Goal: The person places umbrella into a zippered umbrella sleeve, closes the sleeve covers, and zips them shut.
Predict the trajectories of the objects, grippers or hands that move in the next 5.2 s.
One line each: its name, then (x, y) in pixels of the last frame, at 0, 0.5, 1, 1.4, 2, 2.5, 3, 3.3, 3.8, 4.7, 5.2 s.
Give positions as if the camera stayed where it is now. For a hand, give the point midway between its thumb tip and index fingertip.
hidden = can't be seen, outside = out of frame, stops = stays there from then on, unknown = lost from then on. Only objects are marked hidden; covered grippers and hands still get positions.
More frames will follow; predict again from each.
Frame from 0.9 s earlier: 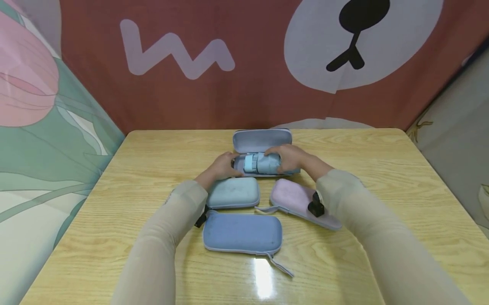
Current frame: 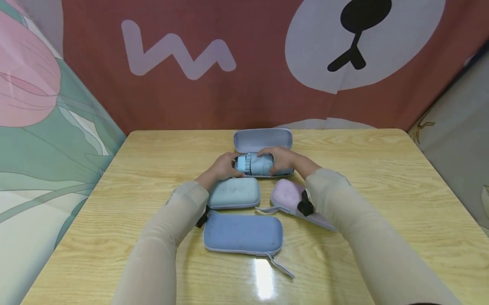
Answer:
left hand: (247, 165) (247, 165) (248, 165) (248, 162) (241, 153) (241, 150) (241, 152) (242, 157) (243, 162) (243, 155) (245, 154)
right hand: (265, 165) (281, 157) (293, 137) (288, 136) (292, 149) (293, 150) (292, 152) (289, 150) (284, 152) (279, 152) (277, 151)

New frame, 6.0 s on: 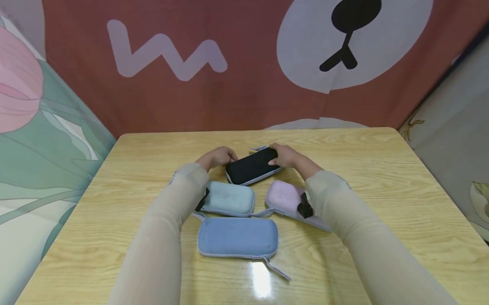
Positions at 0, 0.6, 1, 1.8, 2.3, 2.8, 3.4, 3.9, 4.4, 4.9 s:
left hand: (237, 162) (235, 161) (234, 161) (227, 163) (226, 166) (232, 170) (239, 170) (237, 164) stops
right hand: (271, 154) (267, 155) (261, 162) (266, 160) (266, 157) (267, 157) (266, 167) (268, 165) (265, 167) (261, 169)

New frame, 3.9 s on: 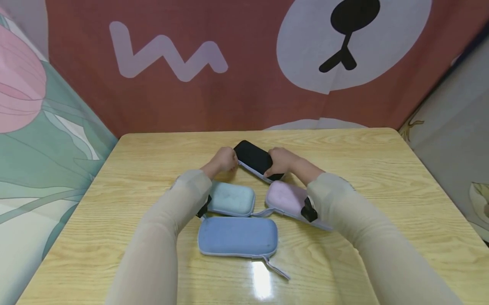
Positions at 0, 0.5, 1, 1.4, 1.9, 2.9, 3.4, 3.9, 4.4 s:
right hand: (268, 165) (265, 167) (261, 169) (260, 169) (260, 172) (258, 168) (258, 167) (256, 165) (254, 168)

